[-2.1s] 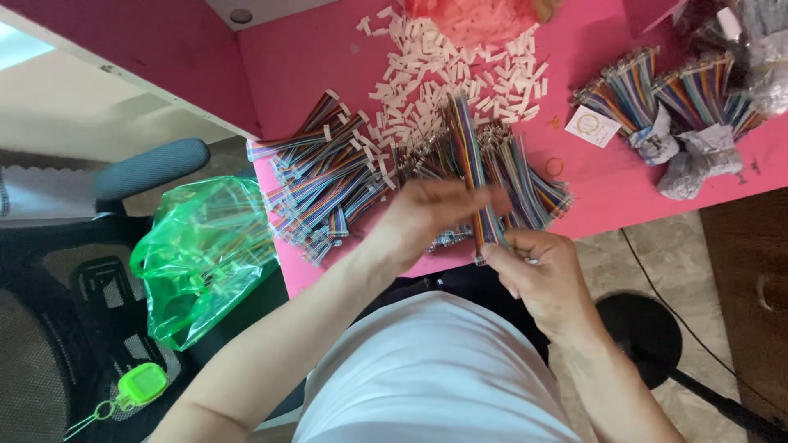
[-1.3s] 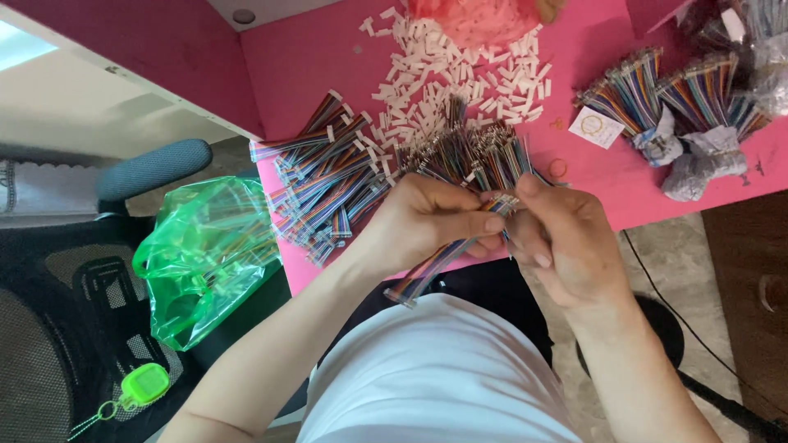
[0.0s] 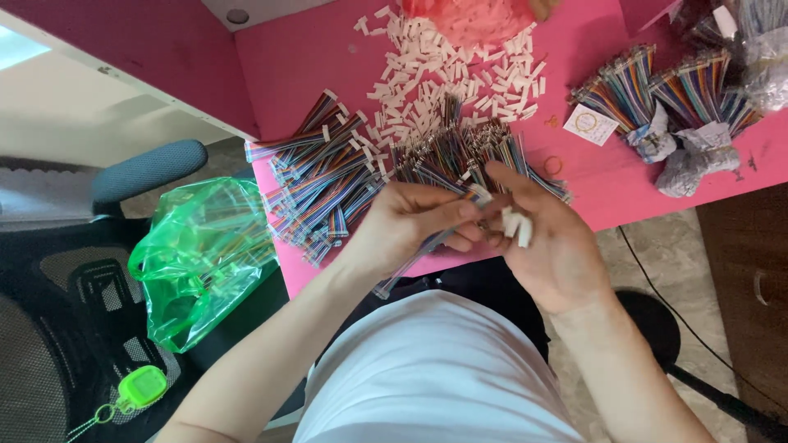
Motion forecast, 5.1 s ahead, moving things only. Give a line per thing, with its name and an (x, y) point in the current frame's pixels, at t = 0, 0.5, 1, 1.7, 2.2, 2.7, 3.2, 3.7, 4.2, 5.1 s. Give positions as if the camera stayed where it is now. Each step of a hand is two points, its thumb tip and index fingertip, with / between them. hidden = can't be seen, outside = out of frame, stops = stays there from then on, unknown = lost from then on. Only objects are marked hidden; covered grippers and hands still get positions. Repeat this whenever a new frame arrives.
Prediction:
rainbow ribbon cable: (427, 244) (420, 268) (404, 272) (404, 270) (403, 268) (397, 267) (400, 269) (425, 233) (362, 238) hidden
white plastic connector housing: (511, 223) (499, 236) (489, 247) (485, 250) (478, 246) (466, 243) (473, 238) (484, 229) (478, 226) hidden
left hand: (467, 211)/(480, 217) (466, 246)/(476, 257) (462, 261)/(461, 275) (465, 258)/(461, 271) (464, 257)/(459, 267) (458, 254)/(450, 265) (457, 247)/(450, 264) (467, 241)/(456, 233) (457, 250)/(467, 234) (427, 198)/(426, 181)
right hand: (521, 185)/(485, 184) (499, 246)/(482, 222) (503, 243)/(483, 238) (504, 248)/(483, 237) (491, 243)/(480, 238) (473, 243)/(467, 239) (478, 240)/(473, 236) (493, 228)/(485, 221) (492, 227)/(485, 220) (492, 224)/(512, 218)

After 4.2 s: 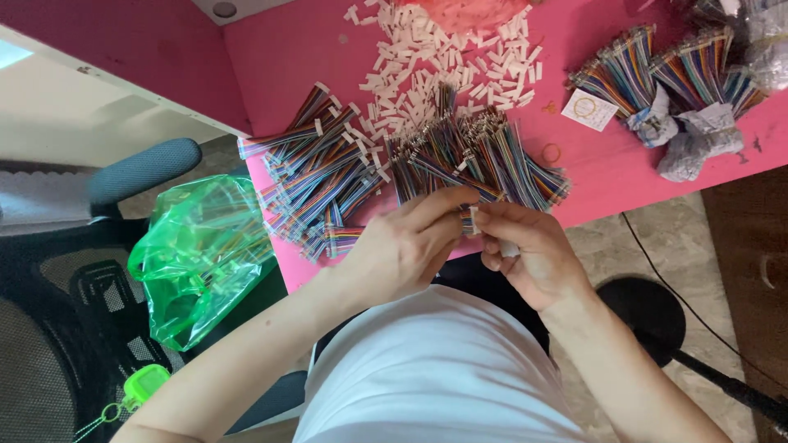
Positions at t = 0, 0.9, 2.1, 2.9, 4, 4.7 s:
rainbow ribbon cable: (454, 176) (454, 176) (454, 176) (463, 147) (436, 163) (421, 251)
left hand: (452, 244)/(462, 228) (423, 192)/(422, 175) (454, 209)/(457, 208) (433, 204)/(435, 208) (458, 196)/(470, 197) (467, 198)/(475, 205)
right hand: (489, 219)/(482, 212) (491, 216)/(511, 210) (481, 212)/(475, 224) (513, 149)/(524, 140) (463, 228)/(457, 241) (495, 208)/(483, 225)

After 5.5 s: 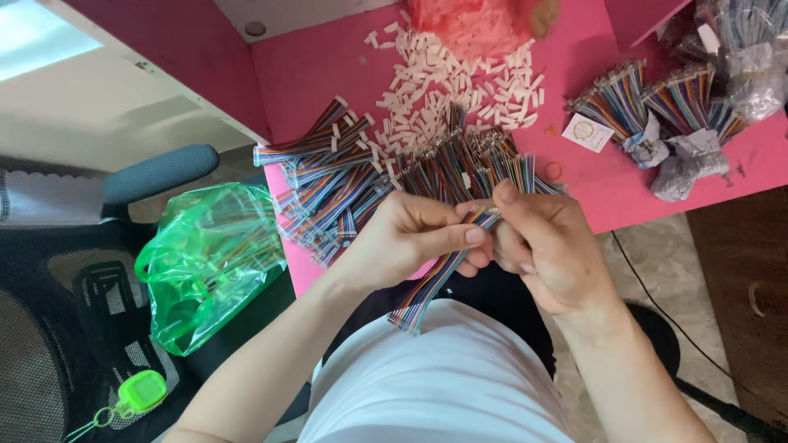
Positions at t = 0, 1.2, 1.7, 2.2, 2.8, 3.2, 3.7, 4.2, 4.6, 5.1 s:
rainbow ribbon cable: (441, 269) (429, 252) (416, 273) (417, 277) (406, 277) (407, 275) (404, 276) stops
white plastic connector housing: hidden (513, 229) (490, 229) (486, 262) (482, 260) (483, 258) (480, 257) (481, 263) (481, 260) (475, 258)
left hand: (475, 233)/(484, 244) (461, 209)/(472, 218) (461, 246)/(470, 253) (464, 252)/(473, 258) (461, 268)/(457, 280) stops
right hand: (508, 188)/(471, 217) (513, 190)/(483, 194) (492, 243)/(477, 223) (497, 249)/(478, 233) (499, 261)/(478, 250) (500, 256)/(480, 245) (498, 255)/(480, 243) (499, 262)/(481, 249) (499, 260)/(479, 247) (488, 261)/(476, 249)

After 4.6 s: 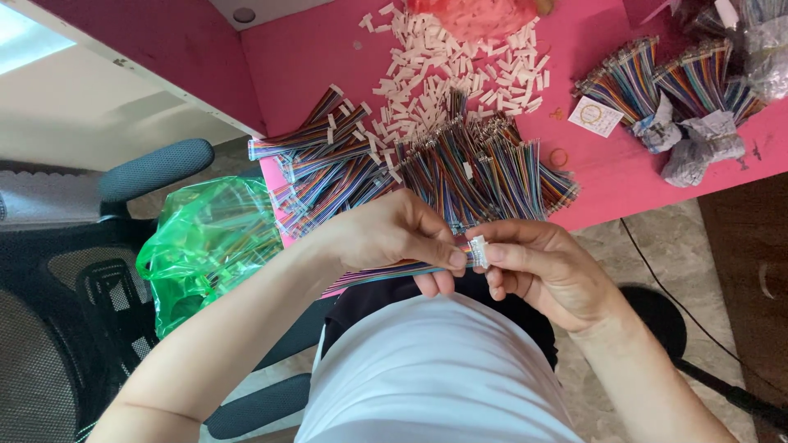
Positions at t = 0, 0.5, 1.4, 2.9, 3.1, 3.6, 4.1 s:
rainbow ribbon cable: hidden hidden hidden (530, 189) (520, 189) (489, 177) (460, 160)
left hand: (460, 262)/(454, 274) (458, 261)/(452, 273) (457, 257)/(455, 269) (411, 183)/(406, 149) (439, 201)/(441, 180) (453, 198)/(457, 211) (465, 199)/(476, 204)
right hand: (497, 250)/(477, 237) (486, 252)/(474, 240) (481, 247)/(473, 242) (506, 243)/(528, 243) (524, 233)/(525, 234) (499, 210)/(493, 216) (466, 230)/(471, 246)

